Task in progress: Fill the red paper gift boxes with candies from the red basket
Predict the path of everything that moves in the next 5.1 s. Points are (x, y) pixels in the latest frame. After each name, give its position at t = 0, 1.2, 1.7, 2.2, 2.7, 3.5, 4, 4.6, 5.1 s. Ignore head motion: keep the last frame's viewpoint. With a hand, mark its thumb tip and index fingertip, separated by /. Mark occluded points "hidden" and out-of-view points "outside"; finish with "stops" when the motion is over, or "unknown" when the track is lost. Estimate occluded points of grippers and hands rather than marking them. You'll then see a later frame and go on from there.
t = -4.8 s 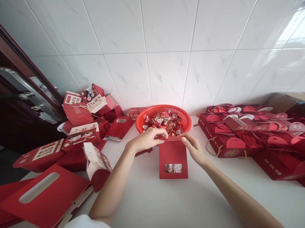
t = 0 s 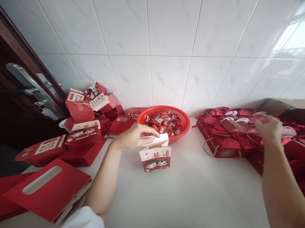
red and white cartoon couple gift box: (155, 155) (163, 156) stops
bunch of red wrapped candies: hidden hidden hidden (167, 125) (170, 122) (174, 119) (172, 120) (176, 118) (179, 117)
left hand: (154, 139)/(159, 138) (155, 127)/(156, 125) (160, 132)/(161, 128) (163, 124)/(164, 118) (160, 123)/(164, 119) (167, 119)/(162, 124) (171, 113)/(167, 119) (164, 120)/(169, 120) (168, 134)/(173, 129)

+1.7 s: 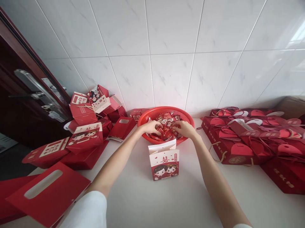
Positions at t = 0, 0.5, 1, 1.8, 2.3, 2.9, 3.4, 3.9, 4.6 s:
bunch of red wrapped candies: hidden (169, 127) (172, 124) (176, 121) (174, 122) (178, 120) (182, 119) (181, 119) (177, 118)
left hand: (161, 135)/(163, 129) (165, 126)/(166, 120) (162, 125)/(167, 121) (169, 120)/(164, 126) (173, 114)/(169, 121) (167, 122)/(171, 121) (171, 136)/(176, 131) (168, 123)/(172, 119) (174, 119)/(172, 117)
right hand: (174, 128)/(172, 128) (170, 128)/(168, 124) (172, 122)/(178, 121) (175, 117)/(180, 117) (172, 120)/(176, 120) (178, 115)/(182, 117) (184, 112)/(183, 112) (183, 112)/(183, 112) (179, 114)/(178, 114)

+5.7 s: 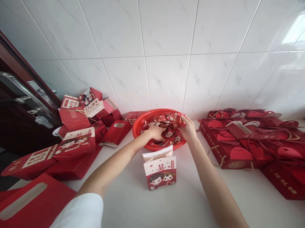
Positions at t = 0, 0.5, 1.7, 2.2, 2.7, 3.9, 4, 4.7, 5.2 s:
bunch of red wrapped candies: (176, 121) (176, 121) (174, 120) (174, 121) (176, 121) (172, 117) (171, 117) (169, 122) (162, 123)
left hand: (165, 141)/(166, 132) (162, 134)/(164, 120) (166, 121)/(167, 122) (160, 121)/(163, 117) (164, 133)/(163, 132) (163, 116)/(164, 119) (163, 118)/(164, 118) (162, 126)/(159, 119) (159, 126)/(150, 113)
right hand: (179, 115)/(180, 116) (180, 115)/(181, 117) (181, 115)/(180, 116) (181, 115)/(182, 116) (181, 115)/(181, 115) (181, 111)/(181, 111) (180, 112)/(181, 112) (180, 112)/(181, 114) (169, 121)/(171, 118)

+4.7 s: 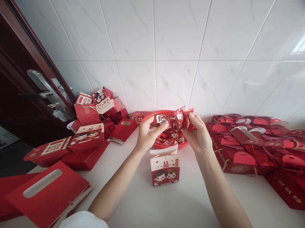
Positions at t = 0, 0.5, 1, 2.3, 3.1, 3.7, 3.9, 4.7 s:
red and white cartoon couple gift box: (165, 167) (165, 167) (165, 167) (168, 161) (168, 162) (168, 162) (168, 162) (168, 157)
bunch of red wrapped candies: (176, 121) (170, 122) (181, 124) (172, 138) (171, 139) (172, 145) (170, 147) hidden
left hand: (170, 125)/(167, 119) (167, 125)/(158, 112) (162, 152)/(164, 157) (170, 157)/(171, 146) (170, 156)/(172, 143) (170, 158)/(171, 144) (170, 158)/(170, 148) (163, 148)/(167, 133)
right hand: (188, 113)/(188, 115) (178, 120)/(179, 118) (188, 120)/(190, 117) (171, 141)/(167, 141) (169, 140)/(167, 142) (171, 148)/(167, 147) (168, 150)/(164, 154) (178, 151)/(177, 140)

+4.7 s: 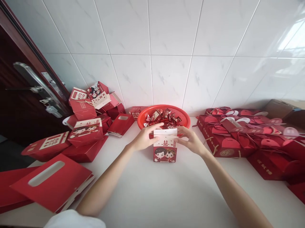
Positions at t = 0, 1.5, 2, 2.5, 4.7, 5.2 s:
red and white cartoon couple gift box: (165, 146) (182, 144) (239, 132) (282, 123) hidden hidden
red gift box with oval window: (52, 182) (52, 182) (52, 182) (52, 182) (52, 182) (117, 182)
long red box with gold handle: (10, 187) (10, 187) (10, 187) (10, 187) (10, 187) (21, 185)
left hand: (160, 138)/(164, 125) (162, 136)/(163, 135) stops
right hand: (174, 139)/(172, 130) (193, 132)/(191, 135) unknown

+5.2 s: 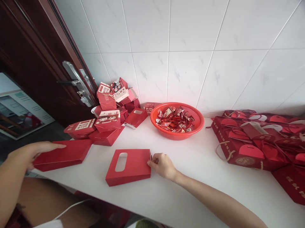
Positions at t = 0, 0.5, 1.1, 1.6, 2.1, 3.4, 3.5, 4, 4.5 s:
red gift box with oval window: (129, 166) (125, 167) (169, 143) (175, 142) (167, 156) (176, 147) stops
right hand: (148, 165)/(153, 168) (149, 164)/(154, 169) (172, 129)/(177, 137) (181, 141)/(181, 132) (194, 146)/(188, 141) (184, 141)/(185, 150) (184, 142)/(185, 149) (189, 111)/(187, 116) (179, 115)/(180, 118)

